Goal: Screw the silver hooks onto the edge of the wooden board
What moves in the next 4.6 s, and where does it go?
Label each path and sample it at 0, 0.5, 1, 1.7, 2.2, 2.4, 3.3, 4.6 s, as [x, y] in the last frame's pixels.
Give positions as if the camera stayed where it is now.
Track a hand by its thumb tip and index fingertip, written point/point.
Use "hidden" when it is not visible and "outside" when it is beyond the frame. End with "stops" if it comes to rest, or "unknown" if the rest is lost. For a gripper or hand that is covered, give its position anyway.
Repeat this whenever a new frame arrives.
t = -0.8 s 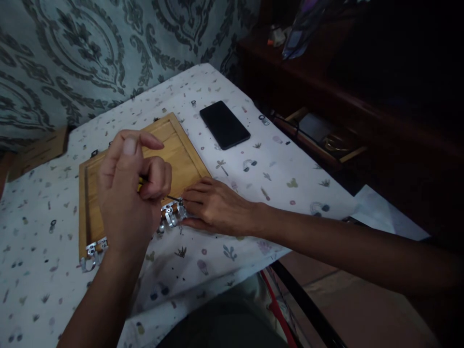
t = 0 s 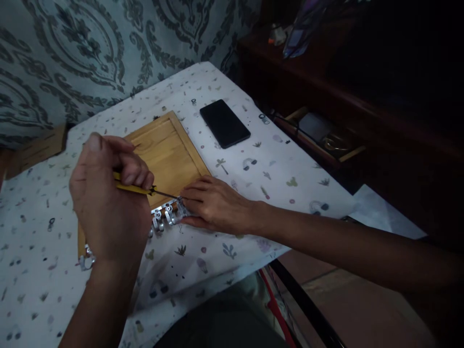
yellow and black screwdriver: [134, 189] [137, 190] [147, 199] [169, 195] [172, 194] [175, 197] [145, 194] [152, 193]
left hand: [89, 127]/[130, 154] [118, 136]/[136, 160] [117, 148]/[142, 164] [162, 151]/[161, 149] [181, 151]/[184, 146] [174, 152]/[183, 152] [137, 155]/[137, 156] [159, 151]/[153, 152]

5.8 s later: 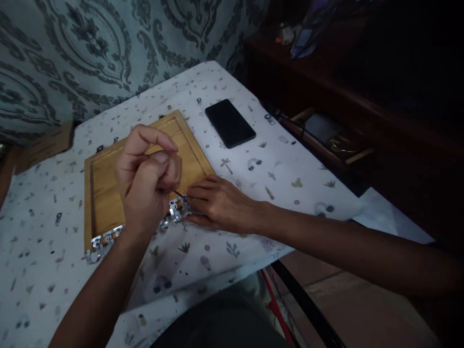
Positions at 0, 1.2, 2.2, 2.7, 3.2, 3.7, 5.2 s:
yellow and black screwdriver: [175, 191] [153, 194] [180, 192] [182, 193] [161, 195] [154, 194] [176, 191]
left hand: [173, 152]/[175, 154] [139, 152]/[139, 153] [174, 151]/[172, 151] [186, 157]/[186, 152] [134, 155]/[127, 148] [130, 144]/[142, 157] [169, 154]/[164, 151]

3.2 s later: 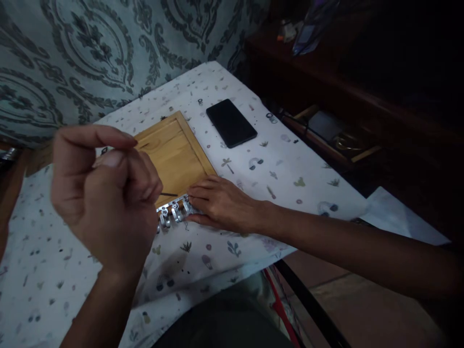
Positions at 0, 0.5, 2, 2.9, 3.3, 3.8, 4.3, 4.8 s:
yellow and black screwdriver: [161, 194] [155, 194] [176, 191] [178, 193] [156, 194] [156, 196] [160, 198] [176, 195]
left hand: [136, 156]/[128, 150] [131, 145]/[143, 158] [169, 155]/[164, 152] [175, 152]/[174, 156] [128, 158]/[119, 155] [152, 164]/[144, 166] [156, 164]/[155, 168] [164, 158]/[164, 161]

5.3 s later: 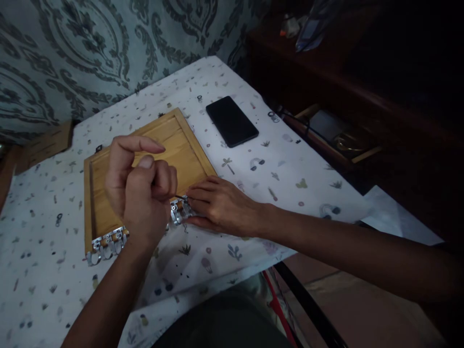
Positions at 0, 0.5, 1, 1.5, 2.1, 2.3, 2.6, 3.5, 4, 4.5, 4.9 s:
yellow and black screwdriver: [172, 195] [178, 198] [143, 193] [162, 200] [158, 200] [160, 202] [174, 201] [179, 198] [181, 197] [179, 198] [156, 206]
left hand: [162, 149]/[161, 156] [177, 155]/[175, 160] [114, 149]/[107, 148] [131, 159]/[130, 160] [133, 151]/[155, 168] [138, 155]/[156, 170] [160, 160]/[159, 168] [171, 136]/[178, 157] [198, 148]/[186, 156] [187, 150]/[183, 154] [131, 164]/[128, 162]

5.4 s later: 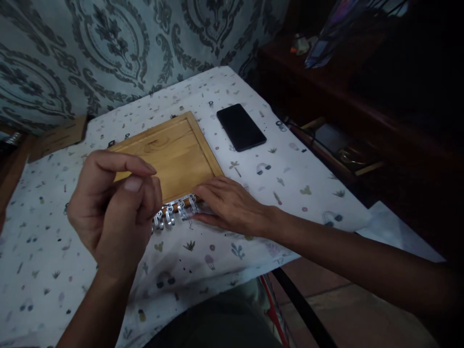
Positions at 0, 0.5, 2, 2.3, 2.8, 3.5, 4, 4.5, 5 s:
yellow and black screwdriver: hidden hidden [181, 191] [193, 198] [178, 182] [187, 191] [183, 185] [194, 191] [192, 195]
left hand: [147, 182]/[142, 177] [163, 164]/[164, 159] [193, 158]/[185, 142] [206, 162]/[195, 144] [167, 130]/[172, 139] [185, 130]/[196, 148] [193, 124]/[200, 145] [190, 124]/[194, 151] [209, 124]/[206, 153]
right hand: [191, 214]/[193, 198] [190, 215]/[190, 194] [189, 217]/[187, 192] [189, 217]/[189, 196] [189, 217]/[187, 191] [189, 217]/[188, 192] [189, 217]/[186, 190] [189, 217]/[187, 191] [190, 217]/[188, 194]

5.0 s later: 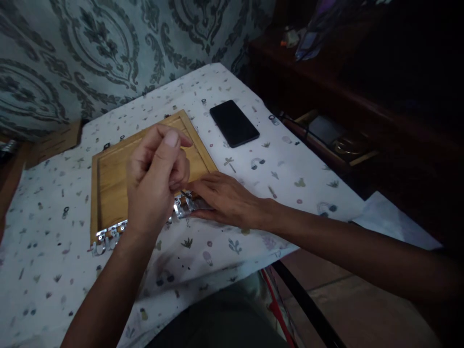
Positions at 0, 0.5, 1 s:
yellow and black screwdriver: [181, 190] [125, 205] [100, 182]
left hand: [192, 120]/[194, 149] [108, 107]/[143, 144] unknown
right hand: [187, 215]/[185, 192] [191, 209]/[189, 190] [134, 215]/[129, 154]

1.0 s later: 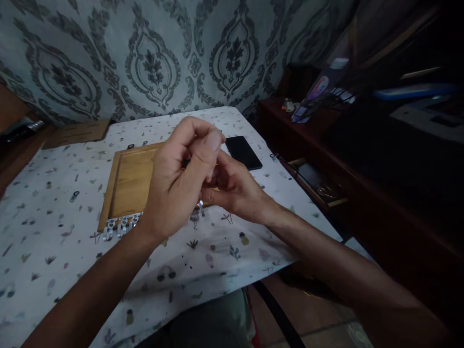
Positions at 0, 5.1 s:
yellow and black screwdriver: [194, 164] [196, 179]
left hand: [228, 126]/[227, 145] [244, 320]/[226, 315]
right hand: [187, 196]/[184, 154] [212, 136]/[200, 180]

